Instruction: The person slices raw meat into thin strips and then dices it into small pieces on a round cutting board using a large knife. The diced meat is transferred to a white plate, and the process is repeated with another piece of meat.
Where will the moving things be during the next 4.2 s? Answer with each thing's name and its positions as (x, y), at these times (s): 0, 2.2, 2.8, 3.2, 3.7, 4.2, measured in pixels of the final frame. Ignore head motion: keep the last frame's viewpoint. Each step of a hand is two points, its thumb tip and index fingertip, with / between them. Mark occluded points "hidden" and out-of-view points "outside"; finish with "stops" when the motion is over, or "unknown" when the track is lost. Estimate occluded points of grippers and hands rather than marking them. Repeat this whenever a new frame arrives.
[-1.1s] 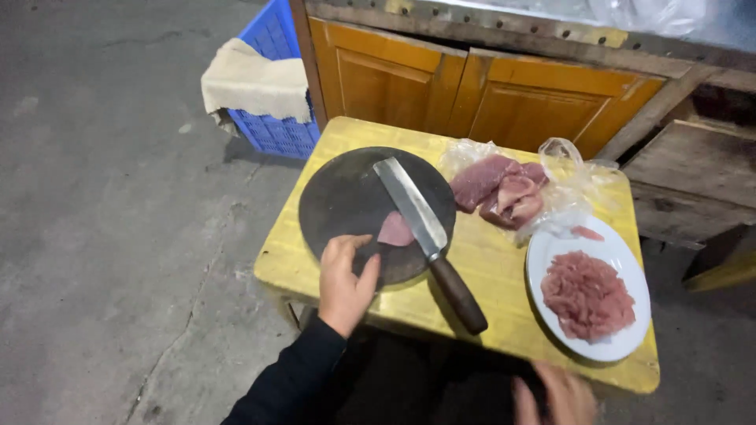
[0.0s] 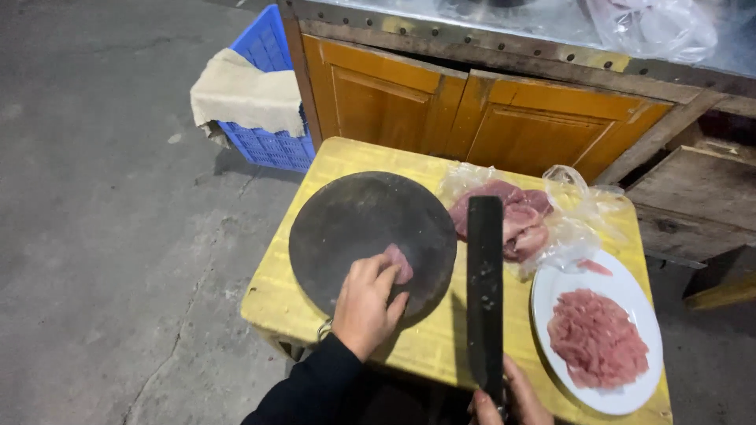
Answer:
large knife with dark handle: (486, 319) hidden (397, 266) (421, 302) (407, 291) (417, 288)
small piece of raw pink meat: (398, 264) (371, 239) stops
left hand: (403, 296)/(398, 270) (386, 262)/(388, 259) (388, 261)/(390, 259) (390, 260)/(389, 258) (386, 266)/(381, 271) (388, 263)/(392, 260)

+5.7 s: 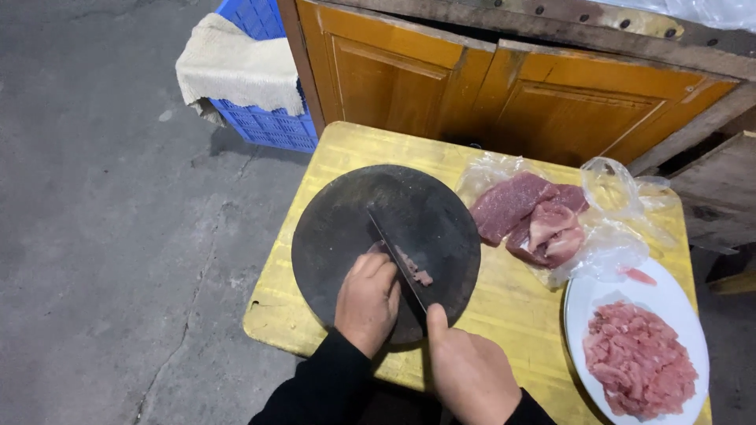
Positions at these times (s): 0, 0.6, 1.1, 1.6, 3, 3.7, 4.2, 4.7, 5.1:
large knife with dark handle: (405, 272) (426, 296) (411, 289) (423, 298) (399, 275) (429, 298) (404, 286) (422, 289) (404, 287)
right hand: (444, 355)/(441, 344) (466, 398)/(462, 361) (441, 364)/(444, 352) (469, 400)/(461, 365) (445, 362)/(435, 342) (467, 403)/(464, 368) (439, 370)/(439, 347) (451, 374)/(452, 341) (439, 335)/(440, 359)

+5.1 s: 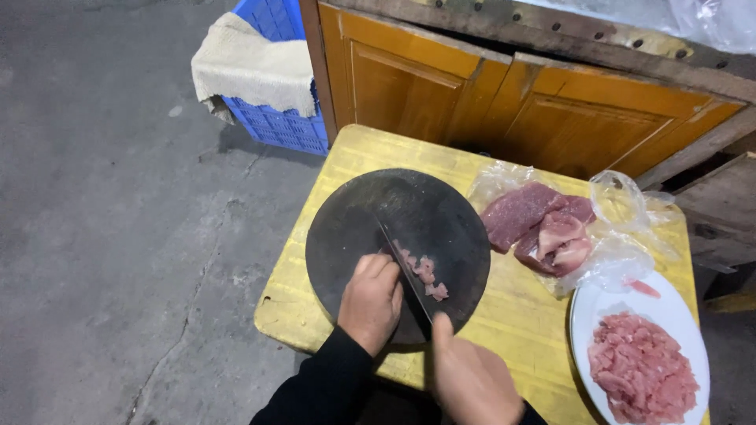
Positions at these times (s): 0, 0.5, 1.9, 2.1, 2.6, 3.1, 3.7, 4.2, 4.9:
large knife with dark handle: (412, 287) (403, 262) (428, 308) (414, 295) (401, 271) (422, 307) (400, 269) (421, 309) (393, 268)
small piece of raw pink meat: (392, 254) (418, 267) (429, 281) (424, 278) (421, 277) (425, 279) (422, 277) (427, 282) (421, 278)
right hand: (446, 335)/(445, 358) (440, 338)/(434, 295) (465, 406)/(462, 366) (448, 363)/(444, 345) (446, 348)/(434, 325) (469, 401)/(460, 370) (441, 344)/(433, 323) (472, 413)/(463, 376) (440, 339)/(430, 322)

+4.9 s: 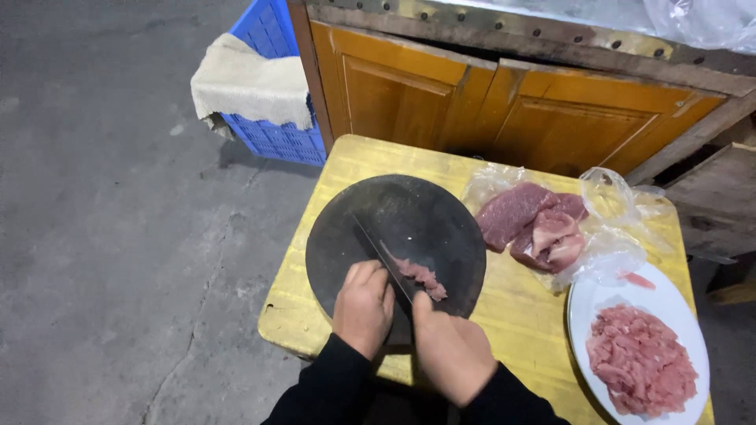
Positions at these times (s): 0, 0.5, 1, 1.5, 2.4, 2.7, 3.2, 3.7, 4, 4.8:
large knife with dark handle: (391, 269) (417, 309) (414, 307) (419, 299) (398, 277) (417, 308) (415, 308) (420, 292) (409, 300) (418, 295)
right hand: (441, 336)/(429, 320) (457, 383)/(457, 363) (441, 368)/(450, 358) (457, 374)/(459, 358) (443, 347)/(434, 329) (457, 387)/(466, 372) (461, 393)/(449, 353) (469, 387)/(455, 338) (454, 378)/(443, 350) (464, 388)/(456, 357)

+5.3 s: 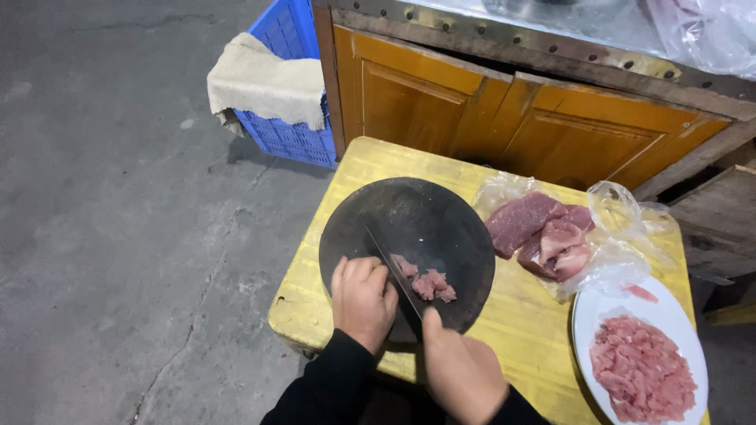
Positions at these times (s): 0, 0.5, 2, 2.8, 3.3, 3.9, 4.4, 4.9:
large knife with dark handle: (402, 282) (420, 290) (399, 288) (401, 295) (406, 299) (406, 315) (405, 315) (396, 297)
right hand: (443, 348)/(437, 339) (455, 375)/(451, 338) (442, 354)/(436, 337) (449, 366)/(440, 347) (454, 366)/(442, 343) (457, 401)/(423, 318) (460, 396)/(418, 336) (455, 391)/(409, 312)

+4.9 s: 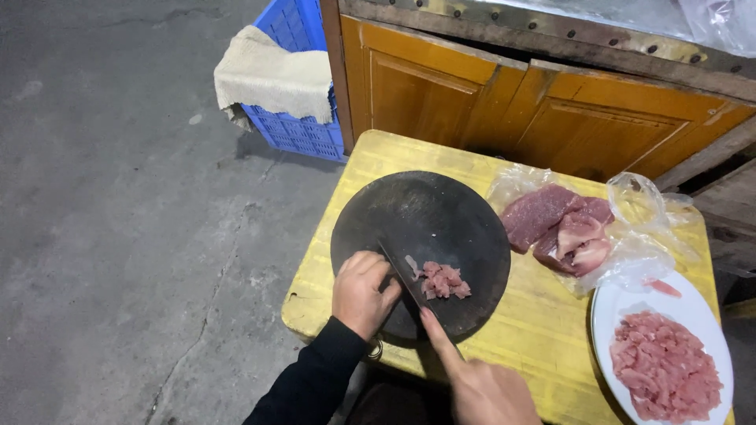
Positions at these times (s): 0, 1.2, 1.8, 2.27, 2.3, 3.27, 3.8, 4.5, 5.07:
large knife with dark handle: (410, 292) (405, 270) (416, 257) (427, 291) (427, 286) (545, 333) outside (478, 362) outside
small piece of raw pink meat: (443, 281) (439, 277) (402, 263) (445, 278) (445, 275) (452, 281) (452, 281) (433, 285) (682, 363)
left hand: (396, 274)/(391, 276) (402, 281)/(395, 280) (402, 273)/(397, 275) (406, 270)/(400, 270) (406, 272)/(399, 271) (448, 240)/(442, 240) (662, 293)/(648, 289) (422, 306)/(405, 260) (642, 353)/(638, 335)
right hand: (471, 387)/(423, 307) (448, 355)/(415, 282) (441, 312)/(425, 247) (474, 379)/(444, 299) (464, 370)/(442, 293) (541, 402)/(578, 337) outside outside/(498, 361) outside

